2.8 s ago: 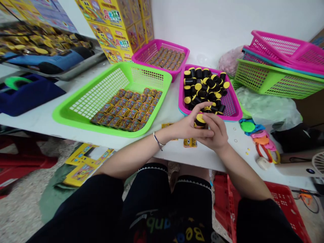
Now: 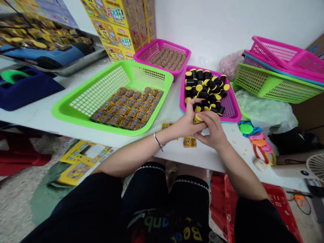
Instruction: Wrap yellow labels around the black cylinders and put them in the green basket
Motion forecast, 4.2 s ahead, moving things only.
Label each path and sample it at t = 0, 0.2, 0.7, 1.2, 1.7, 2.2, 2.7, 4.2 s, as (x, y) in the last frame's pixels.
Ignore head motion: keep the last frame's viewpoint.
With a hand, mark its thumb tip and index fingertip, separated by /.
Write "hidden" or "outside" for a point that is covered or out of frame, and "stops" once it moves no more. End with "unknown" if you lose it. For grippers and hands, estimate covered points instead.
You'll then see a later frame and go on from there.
black cylinder with yellow cap: (198, 118) (198, 119) (197, 125) (200, 123) (197, 122) (201, 117) (203, 121) (201, 115)
left hand: (207, 126)/(202, 100) (207, 128)/(204, 103) (210, 135)/(209, 105) (211, 136)/(207, 108) (212, 128)/(208, 111) (213, 131)/(205, 101) (212, 135)/(206, 106) (214, 125)/(203, 100)
right hand: (195, 130)/(198, 115) (195, 130)/(199, 117) (193, 136)/(196, 124) (195, 134)/(203, 119) (195, 134)/(203, 119) (208, 134)/(200, 113) (203, 127)/(203, 114) (200, 137)/(207, 107)

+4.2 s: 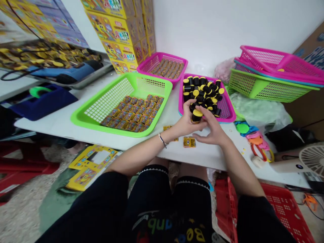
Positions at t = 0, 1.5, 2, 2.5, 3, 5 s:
black cylinder with yellow cap: (196, 116) (254, 66) (240, 68) (247, 66) (250, 65) hidden
yellow printed label sleeve: hidden (233, 51) (224, 52) (224, 51) (229, 57) (214, 52)
left hand: (208, 125)/(198, 103) (230, 46)/(220, 31) (234, 61)/(227, 63) (231, 59)/(225, 63) (236, 69)/(229, 66) (236, 62)/(227, 57)
right hand: (197, 136)/(201, 109) (249, 70)/(255, 56) (243, 73)/(242, 56) (262, 56)/(248, 60) (263, 56)/(255, 54) unknown

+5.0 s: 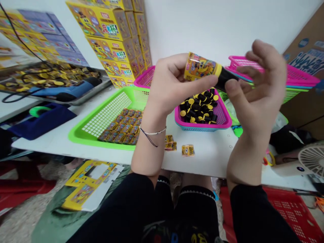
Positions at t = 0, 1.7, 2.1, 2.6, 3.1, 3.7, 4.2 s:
black cylinder with yellow cap: hidden (223, 94) (225, 84) (245, 78) (246, 75) (251, 79) (256, 80)
yellow printed label sleeve: (199, 69) (203, 74) (205, 66) (211, 64) (219, 66) (223, 68) (224, 67)
left hand: (219, 77)/(212, 72) (213, 89)/(203, 79) (222, 78)/(215, 75) (220, 58)/(224, 67) (229, 71)/(231, 74) (229, 89)/(228, 75) (235, 82)/(232, 76)

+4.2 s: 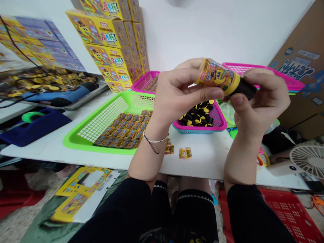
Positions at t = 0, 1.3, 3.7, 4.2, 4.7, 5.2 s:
black cylinder with yellow cap: (241, 87) (229, 97) (230, 70) (227, 71) (226, 73) (228, 70)
yellow printed label sleeve: (214, 76) (207, 86) (233, 44) (231, 45) (225, 49) (233, 43)
left hand: (223, 89)/(221, 83) (217, 108)/(218, 91) (220, 90)/(225, 49) (210, 86)/(224, 61) (207, 86)/(227, 57) (217, 84)/(213, 32)
right hand: (229, 103)/(250, 80) (213, 111)/(226, 77) (230, 82)/(232, 53) (230, 87)/(241, 59) (230, 87)/(236, 56) (225, 86)/(243, 47)

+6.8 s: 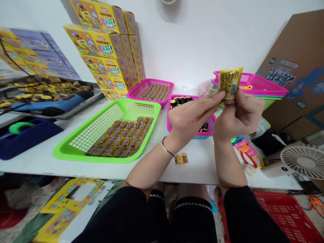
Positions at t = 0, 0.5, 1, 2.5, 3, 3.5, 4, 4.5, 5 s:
black cylinder with yellow cap: (229, 90) (200, 95) (155, 98) hidden hidden hidden hidden hidden hidden
yellow printed label sleeve: (230, 82) (200, 99) (154, 100) hidden hidden hidden hidden hidden hidden
black cylinder with yellow cap: hidden hidden hidden hidden (205, 120) (205, 117) (202, 125) (200, 125) (199, 125)
yellow printed label sleeve: (181, 159) (181, 159) (181, 159) (182, 159) (193, 125) (189, 125) (192, 130) (190, 126) (186, 128)
left hand: (216, 105)/(226, 95) (208, 99)/(187, 53) (160, 106)/(159, 98) (179, 167)/(181, 167) (191, 126)/(194, 124) (188, 126)/(186, 112) (188, 129)/(193, 116) (191, 128)/(191, 110) (192, 129)/(181, 106)
right hand: (233, 99)/(237, 93) (197, 112)/(219, 83) (190, 121)/(184, 98) unknown

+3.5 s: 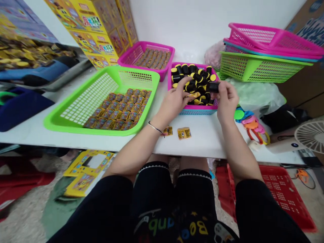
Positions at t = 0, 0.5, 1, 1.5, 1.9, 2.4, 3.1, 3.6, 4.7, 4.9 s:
black cylinder with yellow cap: (213, 87) (210, 96) (208, 95) (207, 95) (206, 98) (205, 98) (196, 98) (198, 97) (192, 104) (192, 105)
yellow printed label sleeve: (193, 96) (196, 103) (193, 97) (189, 98) (189, 100) (190, 102) (188, 100) (191, 98) (188, 108) (188, 108)
left hand: (192, 97)/(191, 80) (192, 101)/(199, 85) (197, 99)/(198, 75) (198, 100)/(185, 67) (199, 103)/(183, 70) (199, 109)/(193, 81) (199, 106)/(198, 84) (198, 104)/(195, 79) (203, 114)/(195, 92) (203, 113)/(196, 88)
right hand: (221, 85)/(215, 77) (218, 90)/(208, 86) (211, 96)/(211, 86) (208, 97)/(208, 88) (207, 98)/(207, 93) (200, 99)/(200, 94) (201, 97)/(195, 92) unknown

